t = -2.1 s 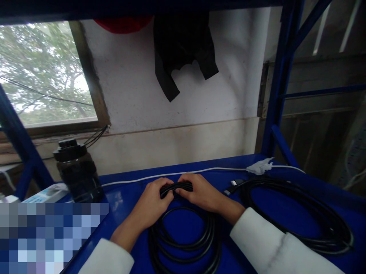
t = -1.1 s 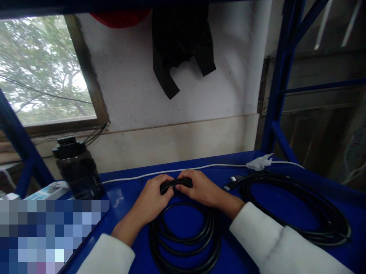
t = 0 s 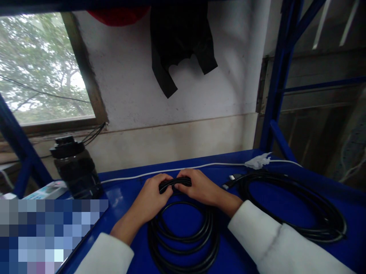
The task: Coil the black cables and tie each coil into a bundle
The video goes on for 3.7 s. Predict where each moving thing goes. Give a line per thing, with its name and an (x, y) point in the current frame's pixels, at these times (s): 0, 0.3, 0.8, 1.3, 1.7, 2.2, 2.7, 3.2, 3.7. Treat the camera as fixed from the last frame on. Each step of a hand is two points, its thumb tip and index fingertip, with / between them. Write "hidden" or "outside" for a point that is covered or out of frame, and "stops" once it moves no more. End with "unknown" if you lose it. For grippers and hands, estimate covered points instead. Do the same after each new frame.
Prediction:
coiled black cable: (184, 225) (183, 226) (183, 226) (183, 227) (183, 227) (184, 226) (183, 224) (184, 221) (182, 213)
left hand: (173, 186)/(177, 182) (173, 186)/(178, 182) (172, 187)/(178, 183) (172, 186)/(178, 183) (172, 187)/(178, 182) (172, 181)/(177, 181) stops

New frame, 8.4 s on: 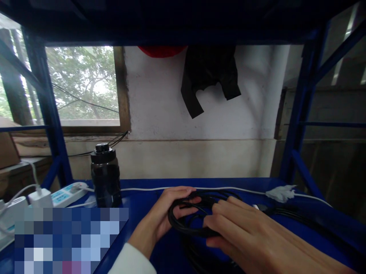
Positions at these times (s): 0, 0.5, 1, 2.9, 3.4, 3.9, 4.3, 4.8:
coiled black cable with connector: (205, 227) (213, 233) (206, 234) (209, 241) (211, 241) (210, 242) (212, 245) (215, 246)
left hand: (192, 188)/(196, 189) (196, 190)/(195, 186) (192, 187)/(189, 182) (196, 201)/(194, 193) (198, 209)/(196, 193) (198, 209)/(200, 196) (197, 209)/(202, 203) (199, 211)/(203, 209)

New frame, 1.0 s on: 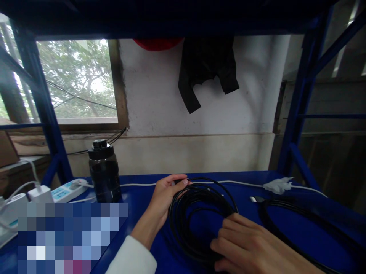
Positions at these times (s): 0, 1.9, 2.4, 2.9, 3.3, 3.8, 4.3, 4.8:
coiled black cable with connector: (203, 225) (206, 231) (208, 231) (208, 232) (209, 236) (212, 236) (212, 236) (214, 240)
left hand: (190, 181)/(187, 176) (194, 194)/(192, 187) (196, 202)/(194, 187) (196, 202)/(198, 189) (195, 202)/(200, 196) (197, 204)/(201, 202) (196, 202)/(201, 202) (197, 198)/(202, 199)

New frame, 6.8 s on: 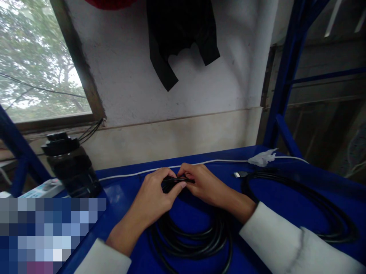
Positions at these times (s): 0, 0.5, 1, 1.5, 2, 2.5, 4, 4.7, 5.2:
left hand: (183, 183)/(180, 182) (183, 179)/(183, 183) (173, 175)/(179, 172) (176, 174)/(180, 174) (177, 175)/(182, 175) (182, 180)/(180, 172) (179, 175)/(182, 181) (173, 172)/(177, 168) (174, 174)/(179, 167)
right hand: (183, 183)/(179, 181) (185, 183)/(178, 183) (177, 178)/(175, 170) (178, 169)/(179, 177) (177, 169)/(173, 173) (176, 166)/(176, 169) (175, 165)/(177, 174) (174, 167)/(173, 172) (175, 169)/(174, 175)

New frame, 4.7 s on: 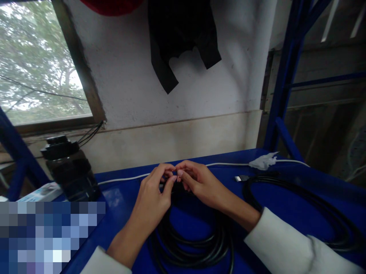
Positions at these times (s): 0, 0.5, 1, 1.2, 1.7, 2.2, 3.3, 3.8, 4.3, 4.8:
left hand: (173, 176)/(178, 172) (174, 178)/(180, 171) (177, 177)/(183, 171) (177, 176)/(183, 172) (173, 172)/(177, 177) (175, 173)/(179, 173) (174, 174)/(180, 171) (174, 173)/(179, 172) (155, 166)/(157, 167) (151, 178)/(152, 182)
right hand: (175, 171)/(173, 176) (175, 173)/(174, 179) (176, 173)/(175, 178) (176, 173)/(176, 176) (174, 173)/(176, 176) (176, 173)/(178, 174) (174, 174)/(176, 177) (174, 174)/(175, 176) (175, 175)/(176, 176) (178, 178)/(177, 179)

